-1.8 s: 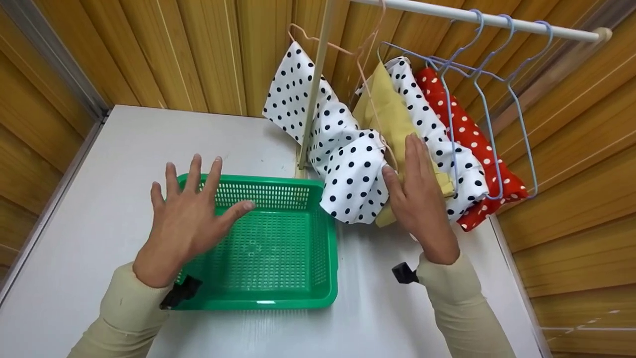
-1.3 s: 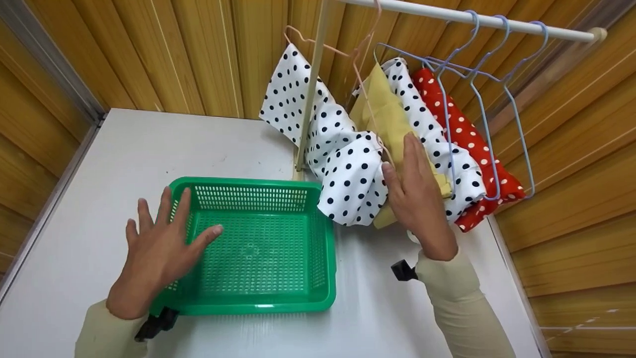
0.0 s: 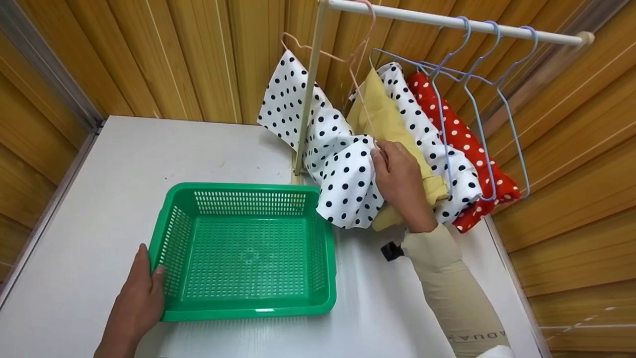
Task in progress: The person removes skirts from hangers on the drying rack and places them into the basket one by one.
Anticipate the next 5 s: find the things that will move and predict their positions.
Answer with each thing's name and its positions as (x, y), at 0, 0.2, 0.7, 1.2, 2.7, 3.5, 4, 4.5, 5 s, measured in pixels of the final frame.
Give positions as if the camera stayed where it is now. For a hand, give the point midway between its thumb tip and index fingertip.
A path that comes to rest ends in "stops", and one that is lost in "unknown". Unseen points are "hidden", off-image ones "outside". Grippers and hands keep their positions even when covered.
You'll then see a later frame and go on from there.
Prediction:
white polka-dot skirt: (327, 145) (327, 145) (330, 148) (331, 150) (347, 162) (361, 183) (362, 195) (359, 202) (358, 213)
pink hanger: (352, 74) (352, 73) (352, 75) (353, 77) (385, 69) (406, 80) (409, 87) (405, 93) (401, 100)
left hand: (156, 256) (157, 256) (156, 256) (157, 255) (160, 255) (166, 254) (184, 244) (236, 222) (323, 217)
right hand: (381, 150) (379, 151) (374, 148) (372, 146) (401, 141) (419, 165) (422, 181) (419, 191) (417, 204)

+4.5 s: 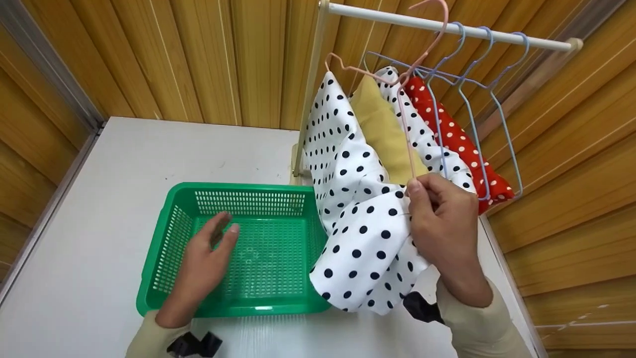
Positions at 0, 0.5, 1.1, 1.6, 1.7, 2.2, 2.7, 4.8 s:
white polka-dot skirt: (356, 202) (354, 212) (354, 214) (343, 215) (341, 216) (330, 212) (319, 211) (268, 204)
pink hanger: (399, 97) (397, 104) (400, 104) (407, 106) (406, 107) (405, 110) (393, 116) (385, 124)
left hand: (236, 221) (321, 217) (317, 211) (295, 221) (292, 222) (275, 220) (265, 211) (172, 158)
right hand: (414, 191) (412, 203) (414, 199) (422, 193) (421, 192) (417, 189) (409, 203) (405, 203)

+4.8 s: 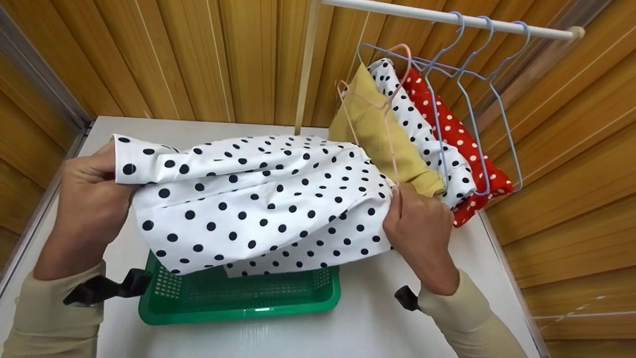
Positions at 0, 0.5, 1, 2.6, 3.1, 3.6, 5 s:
white polka-dot skirt: (263, 206) (229, 229) hidden hidden (245, 255) (240, 248) (246, 250)
pink hanger: (383, 119) (391, 123) (393, 124) (375, 129) (376, 134) (378, 136) (381, 132)
left hand: (159, 161) (126, 179) unknown
right hand: (404, 201) (414, 212) (415, 210) (403, 213) (404, 215) (409, 219) (410, 211)

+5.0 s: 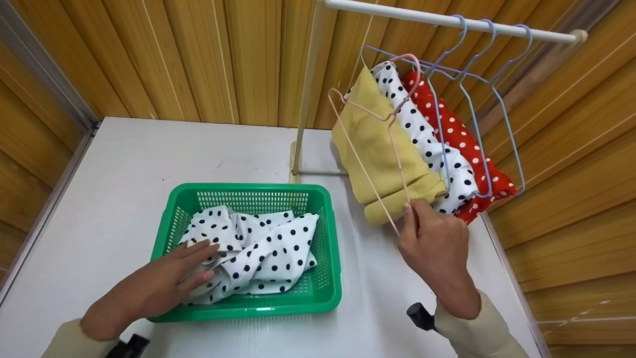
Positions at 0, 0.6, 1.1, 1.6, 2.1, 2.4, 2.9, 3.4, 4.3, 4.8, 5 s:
pink hanger: (383, 133) (385, 105) (378, 82) (365, 85) (353, 84) (352, 83) (348, 81) (344, 83) (349, 84) (343, 85) (343, 85)
left hand: (224, 262) (155, 268) stops
right hand: (412, 213) (413, 179) (406, 152) (390, 153) (380, 152) (376, 151) (369, 148) (365, 148) (386, 138) (438, 143) (445, 147)

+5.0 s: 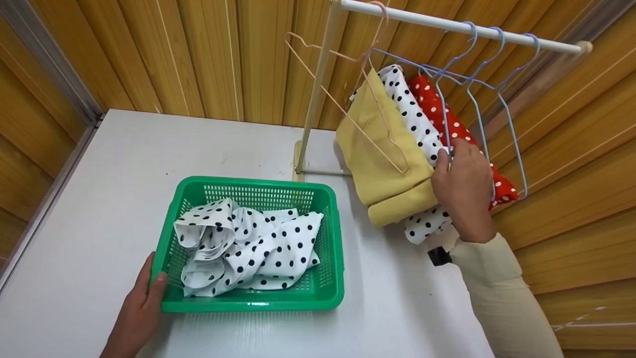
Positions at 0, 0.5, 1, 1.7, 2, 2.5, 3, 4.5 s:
yellow skirt: (385, 154) (385, 158) (388, 156) (390, 158) (391, 157) (388, 163) (388, 171) (386, 189)
right hand: (450, 150) (445, 149) (450, 147) (453, 146) (453, 143) (455, 147) (458, 156) (455, 180)

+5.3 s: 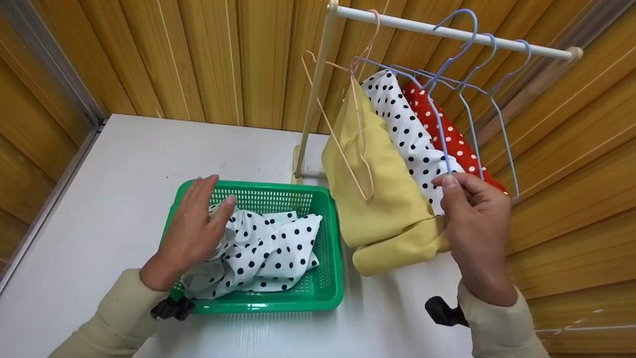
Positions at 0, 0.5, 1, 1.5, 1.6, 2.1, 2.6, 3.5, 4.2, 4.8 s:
yellow skirt: (378, 191) (377, 195) (377, 197) (380, 199) (379, 199) (382, 197) (378, 201) (366, 202) (357, 207) (356, 202)
blue hanger: (429, 98) (423, 99) (419, 101) (418, 103) (418, 103) (417, 100) (426, 102) (440, 105) (446, 106) (449, 106)
green plastic basket: (252, 248) (252, 248) (252, 248) (252, 248) (252, 248) (252, 248) (252, 248) (252, 248) (252, 248) (235, 256)
left hand: (231, 191) (293, 189) (335, 208) (357, 206) (358, 205) (366, 203) (353, 209) (329, 214) (311, 220) (294, 225)
right hand: (446, 182) (441, 186) (437, 188) (435, 186) (434, 186) (436, 186) (443, 185) (457, 182) stops

